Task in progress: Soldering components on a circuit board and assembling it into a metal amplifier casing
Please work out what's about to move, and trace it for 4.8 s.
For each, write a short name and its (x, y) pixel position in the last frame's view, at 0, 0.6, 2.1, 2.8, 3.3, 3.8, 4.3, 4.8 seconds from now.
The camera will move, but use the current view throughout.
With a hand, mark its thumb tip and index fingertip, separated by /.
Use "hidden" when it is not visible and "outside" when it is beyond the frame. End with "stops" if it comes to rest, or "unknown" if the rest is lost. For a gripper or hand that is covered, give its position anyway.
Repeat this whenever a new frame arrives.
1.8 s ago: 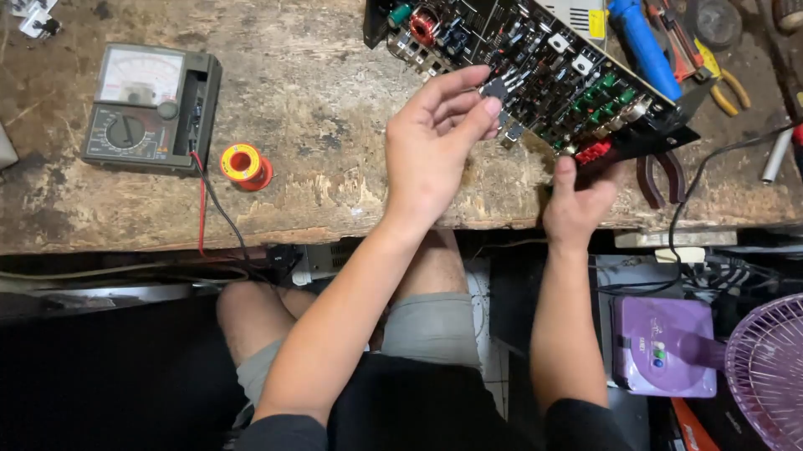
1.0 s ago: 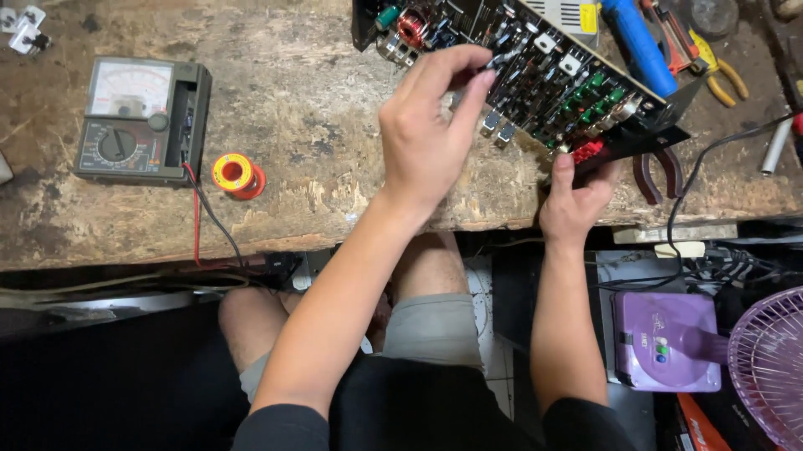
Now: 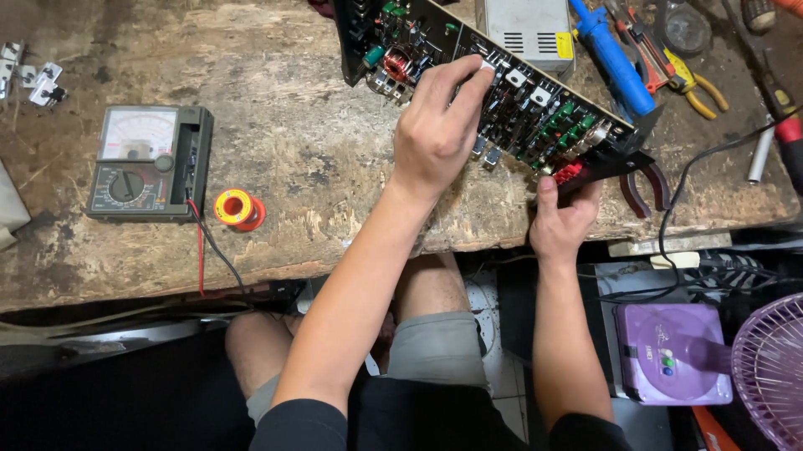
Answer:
green amplifier circuit board: (496, 90) (492, 94) (379, 201) (375, 194) stops
red and yellow solder spool: (237, 209) (237, 209) (237, 209) (237, 209) (237, 209) (237, 209) (234, 205) (351, 288)
orange-handled soldering iron: hidden outside outside outside outside outside (617, 126) (416, 301)
left hand: (477, 82)/(487, 69) (482, 83)/(489, 69) (368, 260)/(344, 244) (357, 250)/(349, 244) (359, 251)/(351, 246) (260, 238)/(194, 219) (253, 219)/(216, 207) (377, 308)/(338, 278)
right hand: (546, 178)/(570, 159) (543, 178)/(573, 158) (486, 260)/(460, 241) (497, 260)/(455, 231) (497, 264)/(455, 232) (775, 41)/(732, 42) (679, 68)/(648, 59) (424, 323)/(447, 301)

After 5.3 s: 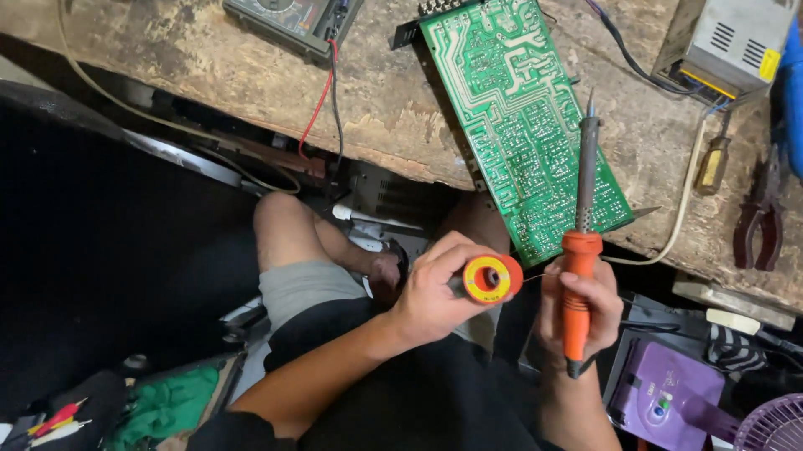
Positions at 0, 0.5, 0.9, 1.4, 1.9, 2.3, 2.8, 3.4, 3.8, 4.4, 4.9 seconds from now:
red and yellow solder spool: (491, 279) (436, 168) (439, 165) (442, 166) (450, 162) (452, 163) (454, 163) (461, 162) (471, 158) stops
orange-handled soldering iron: (581, 244) (611, 226) (596, 226) (586, 226) (587, 225) (591, 225) (585, 226) (586, 230) (584, 230) (587, 236) (586, 238)
left hand: (508, 296)/(497, 256) (445, 180)/(437, 155) (444, 179)/(436, 155) (446, 181)/(438, 157) (452, 180)/(445, 155) (452, 182)/(447, 153) (451, 180)/(449, 154) (460, 178)/(457, 150) (468, 173)/(464, 146) (480, 175)/(466, 154) (479, 172)/(470, 149)
right hand: (552, 264)/(566, 271) (650, 249)/(631, 232) (634, 243)/(616, 228) (622, 242)/(607, 225) (622, 242)/(606, 225) (625, 243)/(609, 225) (618, 243)/(605, 225) (621, 247)/(606, 231) (620, 247)/(605, 231) (622, 255)/(607, 238) (618, 258)/(605, 240)

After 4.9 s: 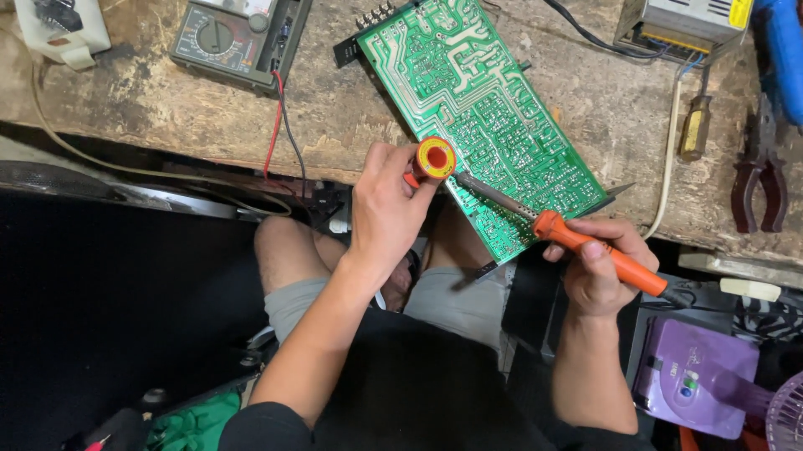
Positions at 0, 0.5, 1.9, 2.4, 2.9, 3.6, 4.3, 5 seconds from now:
green amplifier circuit board: (478, 121) (478, 121) (478, 121) (478, 121) (478, 121) (528, 90) (641, 4) (659, 30)
red and yellow solder spool: (433, 160) (392, 149) (339, 103) stops
left hand: (436, 174)/(423, 152) (405, 165)/(382, 146) (348, 114)/(286, 73) outside outside outside outside outside

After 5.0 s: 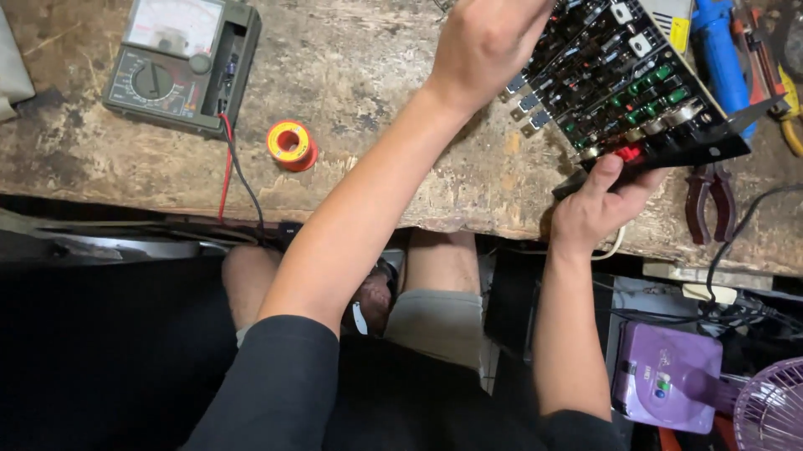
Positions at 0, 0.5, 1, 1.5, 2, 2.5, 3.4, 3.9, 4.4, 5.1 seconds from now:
green amplifier circuit board: (602, 63) (596, 60) (586, 56) (571, 57) (563, 51) (528, 34) (444, 129) stops
red and yellow solder spool: (291, 145) (291, 145) (291, 145) (291, 145) (291, 145) (291, 145) (290, 159) (299, 164) (359, 238) (422, 327)
orange-handled soldering iron: hidden hidden hidden hidden hidden outside hidden hidden hidden (458, 315)
left hand: (550, 6)/outside outside outside outside outside (415, 74)/(406, 22) (319, 171)/(270, 129) (316, 178)/(287, 141) (389, 256)/(358, 214) (433, 335)/(424, 303)
right hand: (616, 162)/(659, 144) (613, 164)/(667, 144) (611, 164)/(658, 138) (596, 165)/(650, 137) (593, 167)/(652, 140) (571, 184)/(646, 153) (501, 258)/(493, 237) unknown

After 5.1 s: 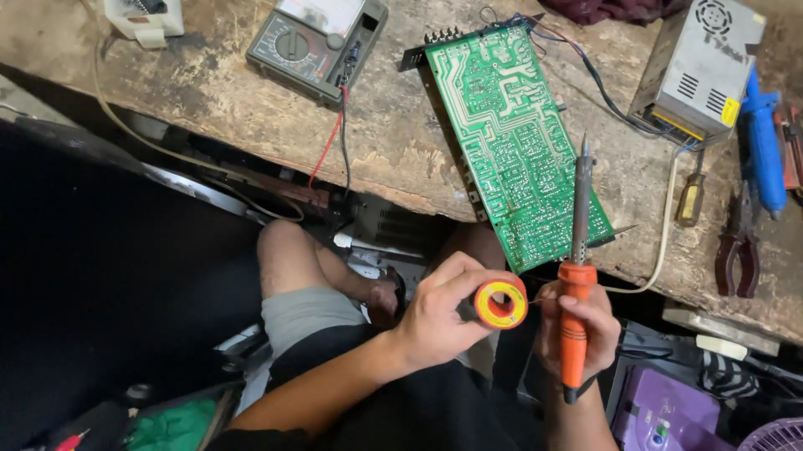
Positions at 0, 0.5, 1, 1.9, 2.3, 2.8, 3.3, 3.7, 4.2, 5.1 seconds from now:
red and yellow solder spool: (501, 302) (437, 184) (443, 150) (451, 150) (457, 147) (462, 149) (467, 147) (472, 148) (476, 148) (416, 134)
orange-handled soldering iron: (577, 276) (576, 232) (565, 218) (559, 213) (558, 215) (561, 220) (563, 219) (566, 222) (567, 222) (637, 240)
left hand: (507, 311)/(510, 279) (440, 194)/(432, 170) (440, 160)/(432, 137) (450, 160)/(444, 136) (455, 159)/(450, 133) (460, 160)/(455, 133) (466, 159)/(459, 134) (470, 159)/(465, 133) (473, 161)/(470, 134) (429, 150)/(412, 132)
right hand: (551, 306)/(566, 303) (598, 278)/(599, 250) (575, 257)/(576, 239) (568, 246)/(568, 232) (566, 248)/(569, 233) (572, 252)/(572, 236) (575, 251)/(573, 235) (576, 253)/(574, 236) (574, 252)/(574, 237) (667, 278)/(665, 258)

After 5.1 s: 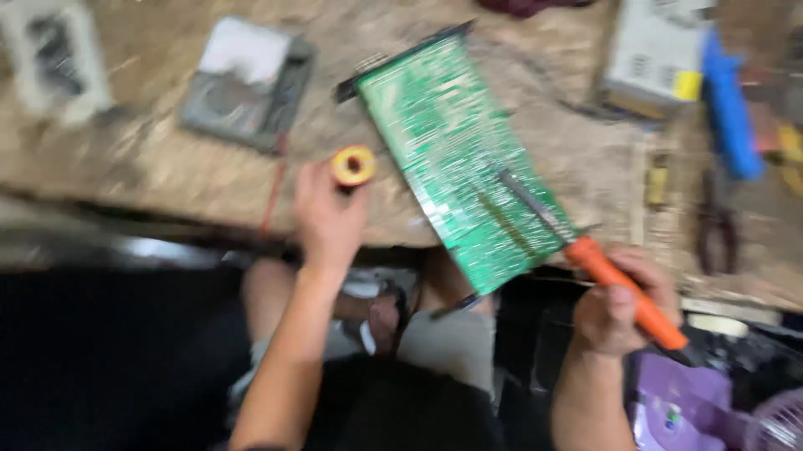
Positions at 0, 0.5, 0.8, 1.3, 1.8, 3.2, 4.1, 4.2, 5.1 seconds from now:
green amplifier circuit board: (458, 163) (458, 163) (458, 163) (450, 162) (503, 114) (396, 138) (372, 146) (405, 148) (671, 49)
red and yellow solder spool: (353, 169) (343, 169) (355, 159) (359, 160) (356, 177) (116, 143) (116, 143) (116, 143) hidden
orange-handled soldering iron: (583, 253) outside outside outside stops
left hand: (371, 182)/(349, 167) (371, 170)/(341, 177) (367, 172)/(343, 161) (361, 185)/(334, 173) (353, 198)/(323, 183) (333, 297)/(340, 264) (220, 206)/(232, 197) (243, 192)/(263, 178) outside
right hand: (622, 287)/(622, 261) outside unknown

